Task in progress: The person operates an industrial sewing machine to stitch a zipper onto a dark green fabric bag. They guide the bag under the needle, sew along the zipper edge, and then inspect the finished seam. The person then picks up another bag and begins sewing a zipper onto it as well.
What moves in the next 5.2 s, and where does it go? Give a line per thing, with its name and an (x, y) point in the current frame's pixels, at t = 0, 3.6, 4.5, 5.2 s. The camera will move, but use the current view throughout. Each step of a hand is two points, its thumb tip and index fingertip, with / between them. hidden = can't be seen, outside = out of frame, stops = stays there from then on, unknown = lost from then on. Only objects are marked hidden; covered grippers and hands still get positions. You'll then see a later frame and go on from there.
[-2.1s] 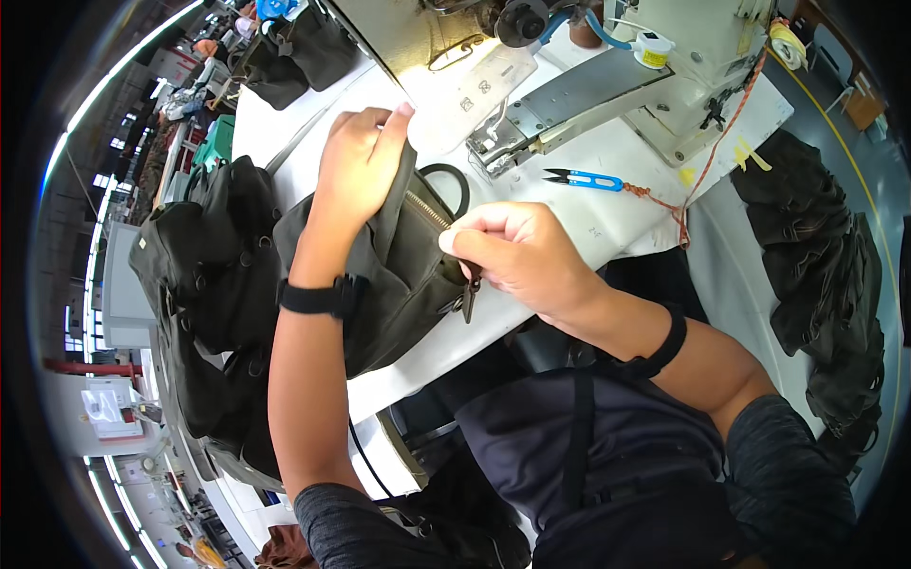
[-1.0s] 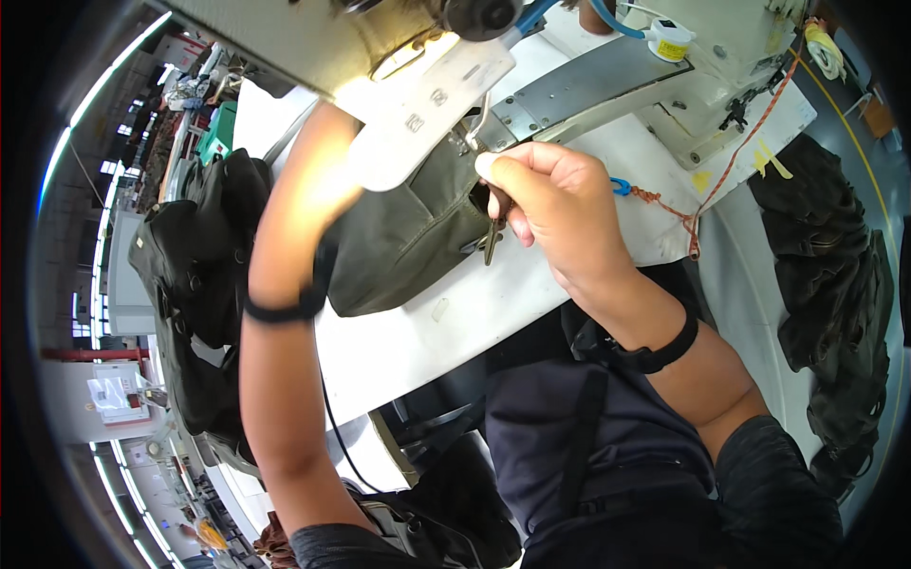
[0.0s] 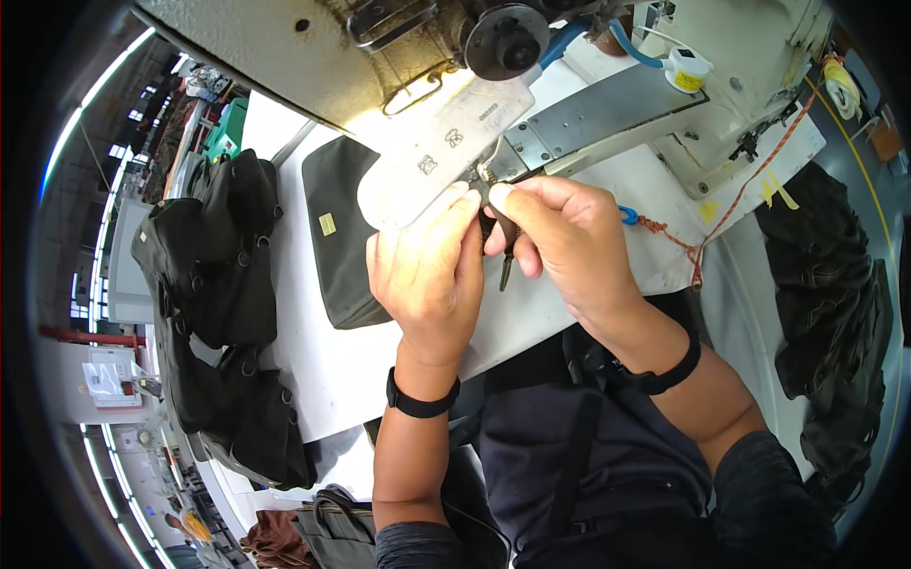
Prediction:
dark green fabric bag with zipper: (356, 235) (354, 248) (387, 227) (367, 240)

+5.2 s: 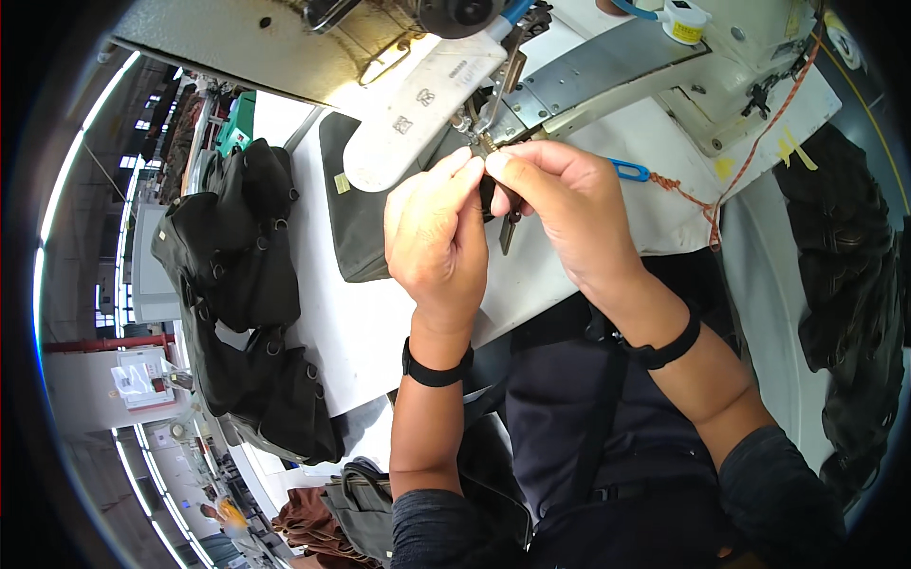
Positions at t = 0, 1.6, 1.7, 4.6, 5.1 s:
dark green fabric bag with zipper: (373, 211) (365, 210) (364, 209) (366, 200) (375, 186)
left hand: (473, 181)/(477, 167) (460, 166)/(461, 154) (461, 165)/(462, 153) (461, 168)/(466, 154) (469, 160)/(468, 147)
right hand: (502, 163)/(485, 171) (532, 154)/(531, 156) (541, 153)/(540, 156) unknown

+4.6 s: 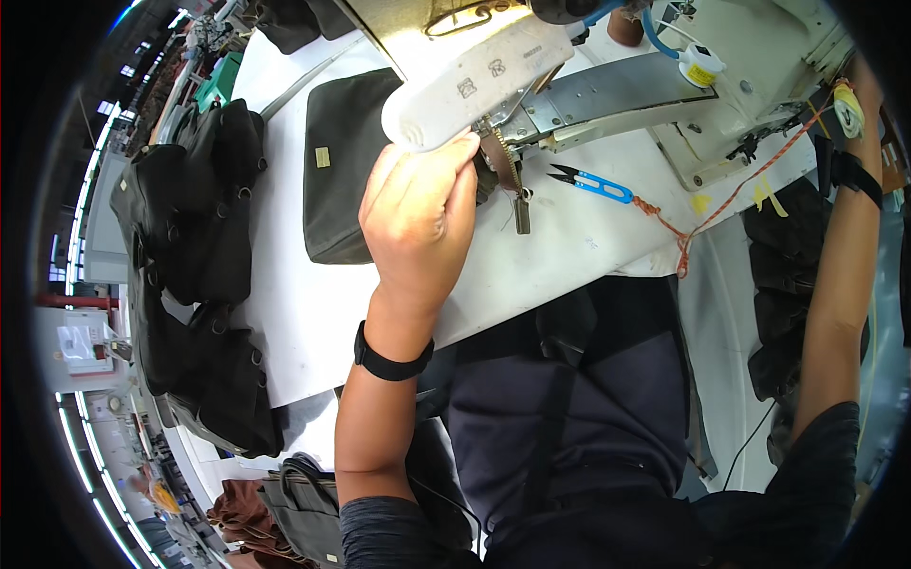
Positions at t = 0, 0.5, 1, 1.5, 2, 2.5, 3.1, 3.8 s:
dark green fabric bag with zipper: (356, 174) (367, 161) (352, 173) (398, 195) (410, 239) (407, 264) (465, 306) (471, 291)
left hand: (460, 159)/(471, 146) (471, 153)/(474, 139) (457, 154)/(457, 138) (462, 98)/(485, 88) (453, 104)/(450, 115) (447, 118)/(451, 135) (454, 158)/(458, 160) (460, 151)/(439, 159)

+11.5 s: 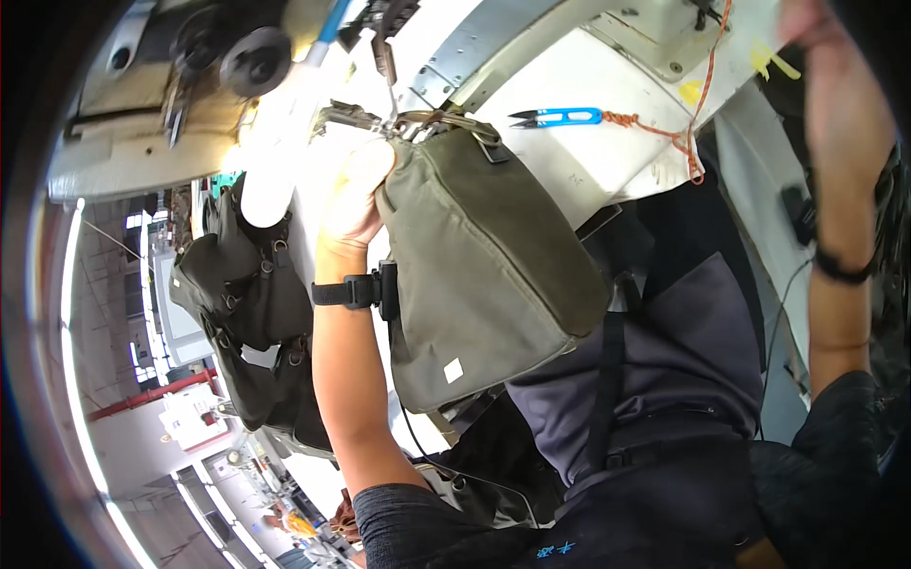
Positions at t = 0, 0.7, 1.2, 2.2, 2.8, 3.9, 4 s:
left hand: (380, 162)/(386, 151) (389, 166)/(385, 172) (418, 164)/(427, 154) (409, 154)/(412, 152) (414, 154)/(410, 145) (410, 143)/(404, 144) (410, 144)/(401, 146)
right hand: (760, 29)/(717, 28) (444, 186)/(433, 183) (457, 176)/(442, 175) (448, 157)/(435, 161) (444, 141)/(466, 155) (448, 121)/(468, 123) (440, 122)/(468, 126)

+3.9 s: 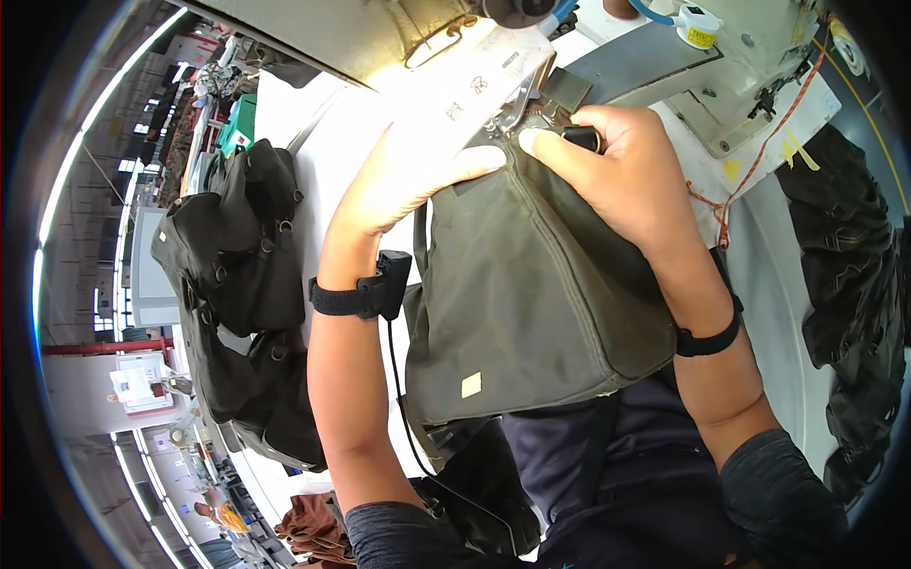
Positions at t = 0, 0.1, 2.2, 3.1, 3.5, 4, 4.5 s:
dark green fabric bag with zipper: (527, 284) (527, 285) (505, 282) (511, 297) (515, 296) (509, 337) (483, 393)
left hand: (494, 152)/(483, 151) (493, 154)/(481, 153) (501, 173)/(498, 115) (494, 129)/(519, 121) (482, 149)/(503, 135) (496, 206)/(504, 166) (478, 291)/(473, 294)

